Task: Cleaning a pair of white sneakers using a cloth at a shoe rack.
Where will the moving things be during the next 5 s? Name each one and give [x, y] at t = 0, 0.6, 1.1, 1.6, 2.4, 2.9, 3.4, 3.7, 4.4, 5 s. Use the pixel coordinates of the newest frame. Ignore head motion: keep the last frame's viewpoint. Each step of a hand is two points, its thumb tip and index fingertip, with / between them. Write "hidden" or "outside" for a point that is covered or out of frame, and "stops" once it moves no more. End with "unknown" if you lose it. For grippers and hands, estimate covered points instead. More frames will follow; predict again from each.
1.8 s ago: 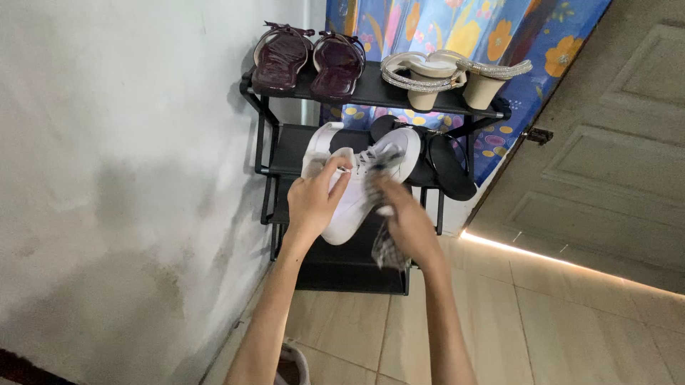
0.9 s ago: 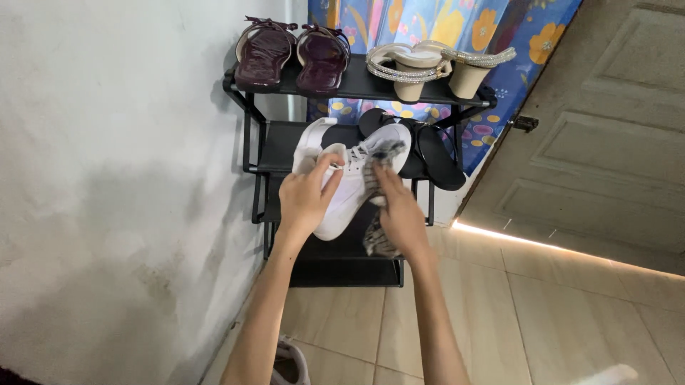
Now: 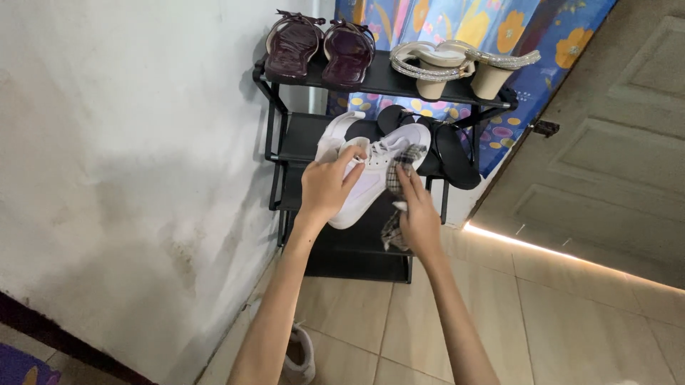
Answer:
plaid cloth: [398, 190] [373, 209] [361, 204] [389, 144] [359, 177] [350, 189] [355, 193] [399, 158] [340, 238] [370, 212]
left hand: [364, 165]/[362, 160] [350, 165]/[351, 157] [350, 164]/[349, 155] [354, 164]/[354, 158] [339, 159]/[339, 153] [337, 161]/[337, 153] [352, 163]/[350, 153] [351, 161]/[349, 156] [348, 162]/[347, 155] [363, 167]/[361, 161]
right hand: [411, 213]/[399, 167] [382, 218]/[367, 188] [372, 224]/[355, 181] [396, 173]/[400, 130] [375, 210]/[350, 178] [354, 217]/[335, 197] [360, 221]/[347, 199] [392, 195]/[383, 169] [353, 240]/[341, 226] [379, 207]/[366, 190]

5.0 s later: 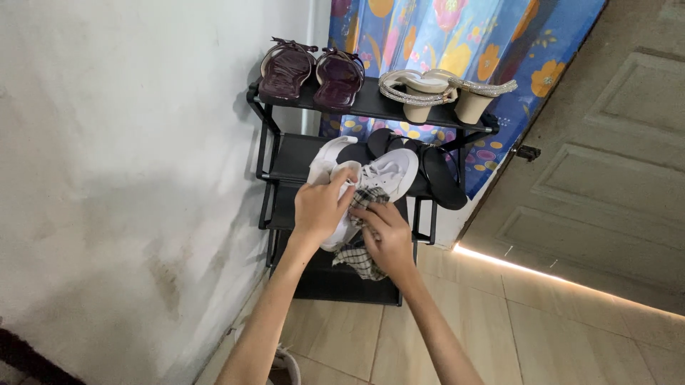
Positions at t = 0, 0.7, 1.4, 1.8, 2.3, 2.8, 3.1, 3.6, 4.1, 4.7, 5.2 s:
plaid cloth: [361, 230] [374, 188] [341, 223] [353, 211] [343, 235] [337, 244] [364, 214] [373, 195] [364, 205] [368, 210] [347, 207]
left hand: [353, 187]/[352, 180] [338, 180]/[337, 174] [336, 178]/[335, 173] [334, 178]/[332, 173] [333, 178]/[332, 172] [334, 180]/[331, 173] [344, 183]/[341, 178] [338, 180]/[337, 174] [337, 177]/[336, 172] [337, 180]/[336, 175] [338, 182]/[337, 176]
right hand: [369, 226]/[357, 209] [367, 212]/[362, 187] [347, 232]/[341, 208] [361, 218]/[355, 191] [357, 230]/[345, 207] [346, 238]/[335, 204] [374, 217]/[369, 184] [372, 211]/[364, 185] [367, 212]/[362, 185] [378, 195]/[367, 177] [355, 197]/[357, 173]

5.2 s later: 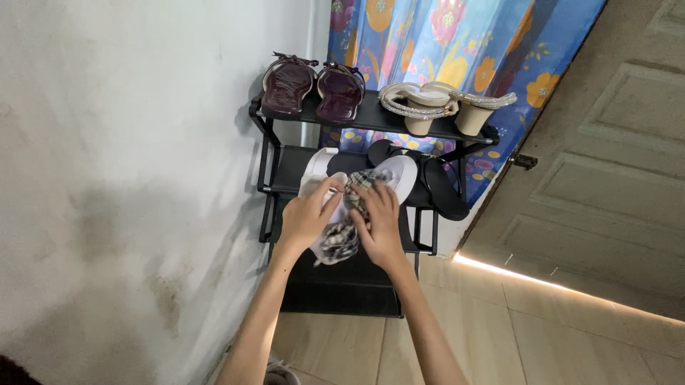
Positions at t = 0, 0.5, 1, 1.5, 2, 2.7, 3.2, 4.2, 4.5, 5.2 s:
plaid cloth: [349, 219] [333, 234] [363, 206] [353, 216] [346, 224] [333, 241] [340, 240] [331, 248] [369, 209] [347, 233]
right hand: [357, 210]/[358, 186] [330, 262]/[336, 202] [367, 220]/[370, 189] [357, 225]/[364, 202] [357, 236]/[365, 208] [345, 256]/[338, 231] [353, 254]/[350, 225] [347, 259]/[346, 231] [372, 227]/[372, 196] [348, 240]/[352, 216]

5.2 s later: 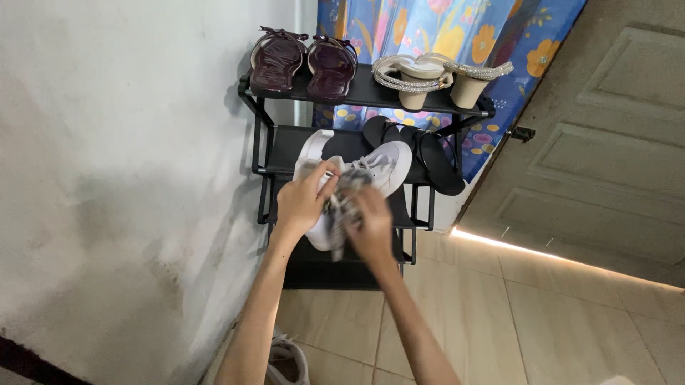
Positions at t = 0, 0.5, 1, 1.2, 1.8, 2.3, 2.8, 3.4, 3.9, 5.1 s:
white high-top sneaker: [349, 190] [352, 193] [363, 187] [362, 178] [359, 181] [357, 183] [348, 190] [349, 183] [345, 185] [351, 183]
plaid cloth: [346, 210] [371, 189] [394, 179] [350, 208] [329, 223] [341, 215] [367, 184] [343, 206] [352, 198] [365, 188]
left hand: [336, 178]/[334, 173] [352, 177]/[353, 168] [351, 165]/[344, 149] [340, 161]/[331, 144] [337, 164]/[326, 142] [338, 167]/[329, 150] [337, 172]/[324, 158] [328, 170]/[318, 157] [329, 170]/[318, 157] [342, 156]/[328, 131]
right hand: [346, 216]/[349, 193] [378, 200]/[372, 166] [404, 197]/[397, 166] [374, 223]/[353, 194] [345, 238]/[333, 207] [358, 228]/[345, 200] [374, 186]/[379, 170] [360, 217]/[355, 191] [361, 208]/[360, 184] [375, 193]/[376, 168]

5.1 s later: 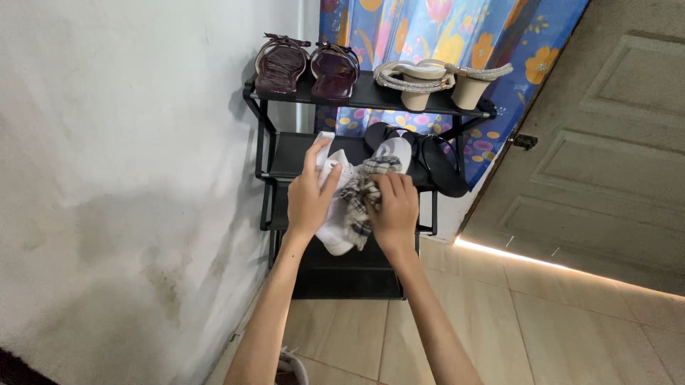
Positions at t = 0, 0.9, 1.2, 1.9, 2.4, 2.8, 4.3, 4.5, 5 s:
plaid cloth: [363, 198] [342, 217] [361, 200] [327, 236] [330, 227] [325, 230] [336, 231] [367, 204] [357, 211]
left hand: [339, 165]/[325, 139] [342, 172]/[327, 148] [323, 172]/[307, 152] [331, 172]/[316, 151] [328, 171]/[307, 148] [329, 171]/[309, 149] [331, 174]/[320, 157] stops
right hand: [372, 203]/[374, 177] [347, 225]/[345, 196] [358, 214]/[355, 188] [341, 242]/[335, 215] [344, 232]/[338, 205] [342, 237]/[333, 210] [351, 238]/[343, 214] [371, 210]/[367, 189] [364, 220]/[359, 190]

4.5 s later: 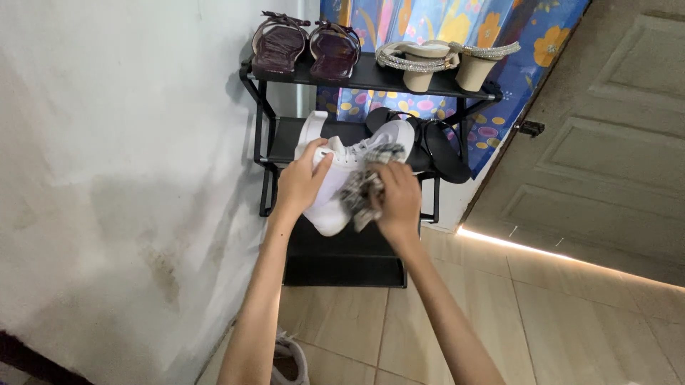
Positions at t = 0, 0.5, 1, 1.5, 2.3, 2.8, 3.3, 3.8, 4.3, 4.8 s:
plaid cloth: [367, 185] [357, 192] [356, 186] [368, 178] [348, 199] [346, 196] [341, 200] [359, 193] [362, 193] [368, 188]
right hand: [371, 191]/[367, 170] [365, 202]/[359, 171] [363, 187]/[361, 163] [374, 188]/[372, 160] [359, 201]/[353, 176] [358, 201]/[351, 173] [357, 204]/[351, 177] [368, 200]/[360, 171] [374, 200]/[367, 173] [367, 196]/[364, 168]

